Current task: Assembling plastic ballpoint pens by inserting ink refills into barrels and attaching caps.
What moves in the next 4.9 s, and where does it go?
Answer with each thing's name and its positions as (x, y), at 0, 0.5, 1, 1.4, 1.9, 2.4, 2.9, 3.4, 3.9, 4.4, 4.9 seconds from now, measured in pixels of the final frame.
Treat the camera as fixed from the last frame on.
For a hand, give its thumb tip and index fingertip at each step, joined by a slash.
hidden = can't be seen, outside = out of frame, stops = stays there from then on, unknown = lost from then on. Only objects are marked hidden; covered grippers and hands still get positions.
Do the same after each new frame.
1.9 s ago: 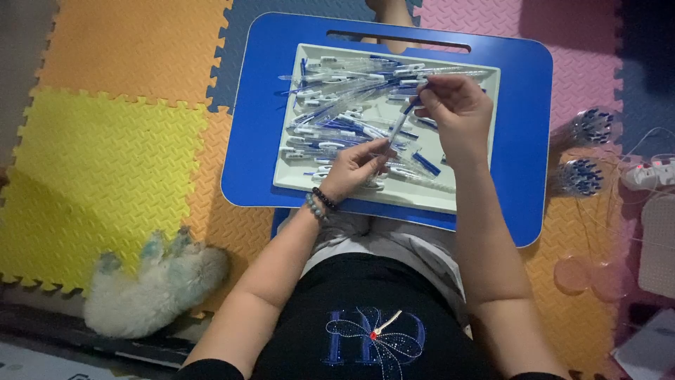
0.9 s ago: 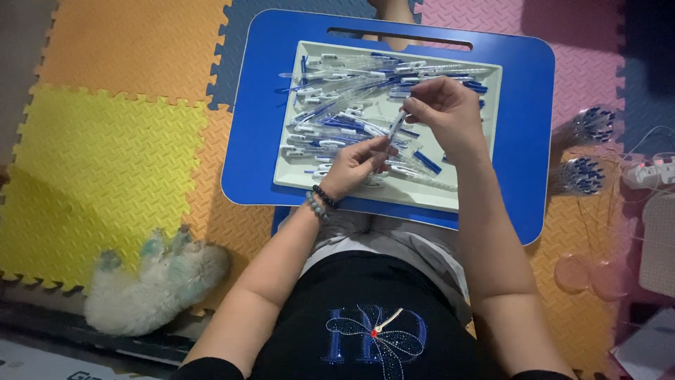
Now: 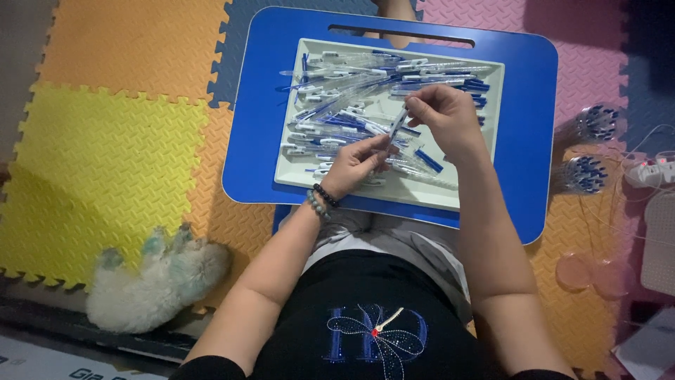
clear pen barrel with white clip: (398, 126) (396, 126) (396, 125) (397, 125) (398, 123) (531, 118) (614, 156) (625, 168) (605, 164) (608, 166) (616, 174)
right hand: (410, 102)/(408, 99) (406, 104)/(407, 106) (404, 105)/(409, 109) (402, 103)/(411, 110) (406, 97)/(409, 101) (572, 105)/(596, 103) (628, 161)/(635, 158) (649, 162)/(657, 163) (609, 169)/(612, 174) (625, 160)/(636, 157) (647, 161)/(661, 151)

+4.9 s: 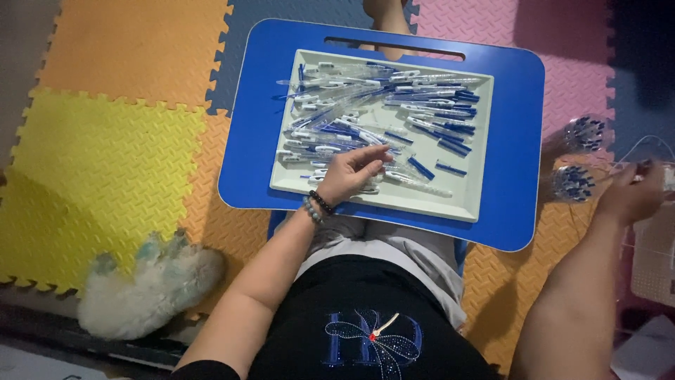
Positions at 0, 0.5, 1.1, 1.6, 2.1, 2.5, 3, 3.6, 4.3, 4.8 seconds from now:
clear pen barrel with white clip: hidden hidden hidden hidden hidden (422, 120) (393, 131) (373, 124) (387, 127) (397, 129)
left hand: (379, 167)/(386, 146) (378, 168)/(387, 147) (382, 161)/(389, 142) (379, 157)/(384, 137) (378, 155)/(384, 137) (380, 157)/(386, 149) (388, 165)/(390, 144) (380, 153)/(381, 135) (381, 157)/(384, 134) (384, 162)/(389, 138)
right hand: (635, 165)/(648, 155) (582, 187)/(589, 179) (463, 122)/(467, 117) (453, 129)/(454, 119) (436, 139)/(440, 129) (422, 128)/(423, 119) (394, 124)/(398, 113) (415, 150)/(414, 145) (421, 119)/(415, 111) (412, 100)/(416, 92)

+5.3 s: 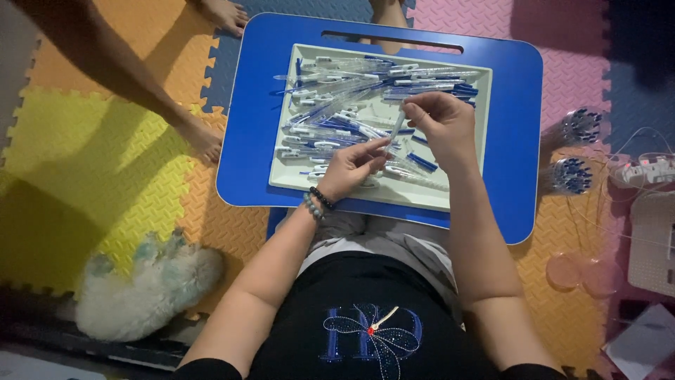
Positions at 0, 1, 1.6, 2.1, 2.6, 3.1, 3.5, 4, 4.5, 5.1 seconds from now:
thin blue ink refill: hidden hidden (430, 131) (465, 74) (440, 74) (420, 80) (400, 117) hidden hidden hidden
blue pen grip tip: hidden hidden hidden hidden hidden hidden hidden hidden (439, 131) (426, 121)
right hand: (408, 107)/(409, 102) (391, 142)/(394, 139) (439, 139)/(438, 136) (437, 105)/(461, 58) (412, 97)/(465, 36) (407, 110)/(427, 47) (410, 102)/(403, 88) (410, 112)/(405, 105) (443, 145)/(444, 139) (428, 133)/(431, 123)

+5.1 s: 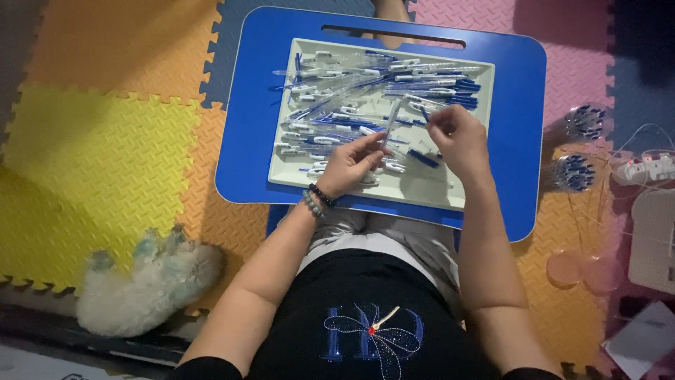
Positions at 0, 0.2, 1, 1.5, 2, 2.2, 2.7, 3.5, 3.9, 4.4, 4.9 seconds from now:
blue pen grip tip: (427, 117) (422, 117) (411, 129) (419, 112) (416, 92) (414, 93) (410, 93) (407, 100) (407, 100) hidden hidden
right hand: (429, 130)/(432, 119) (414, 134)/(426, 93) (401, 137)/(413, 130) (409, 129)/(426, 87) (420, 86)/(426, 62) (416, 90)/(421, 65) (411, 94)/(417, 74) (403, 102)/(408, 87) (411, 92)/(411, 84) (407, 102)/(405, 94) (407, 101)/(407, 102)

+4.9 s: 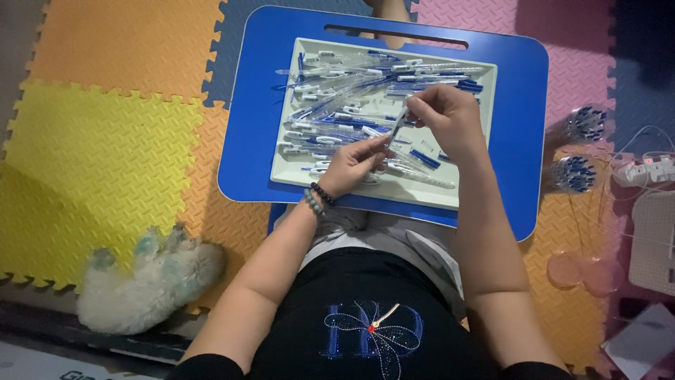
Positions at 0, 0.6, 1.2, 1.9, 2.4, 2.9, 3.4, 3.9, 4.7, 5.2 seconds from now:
clear pen barrel with white clip: (397, 126) (398, 126) (399, 122) (543, 107) (610, 168) (608, 167) (622, 174) (622, 178) (645, 163) hidden
right hand: (411, 102)/(412, 102) (407, 99)/(413, 104) (411, 98)/(410, 99) (583, 94)/(605, 91) (633, 162)/(643, 163) (626, 164)/(634, 163) (657, 171)/(664, 175) (666, 172)/outside outside (577, 160)/(601, 160)

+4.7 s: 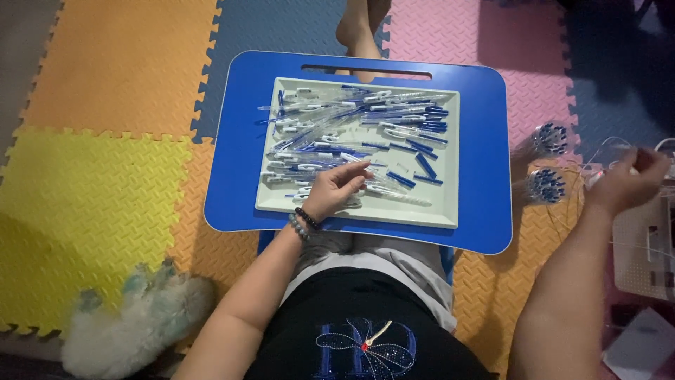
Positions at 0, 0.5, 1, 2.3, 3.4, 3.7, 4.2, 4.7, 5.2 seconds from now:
clear pen barrel with white clip: (410, 133) (410, 133) (410, 137) (324, 151) (373, 155) (371, 158) (368, 152) stops
left hand: (362, 182)/(367, 162) (365, 186)/(371, 168) (366, 183)/(371, 162) (344, 162)/(349, 158) (371, 186)/(374, 167) (370, 187)/(374, 168) (369, 181)/(371, 161) stops
right hand: (634, 149)/(643, 148) (543, 174)/(564, 173) (422, 141)/(424, 137) (389, 164)/(389, 160) (391, 134)/(396, 127) (391, 137)/(391, 139) (383, 164)/(378, 163) (414, 165)/(410, 157) (414, 148)/(449, 105)

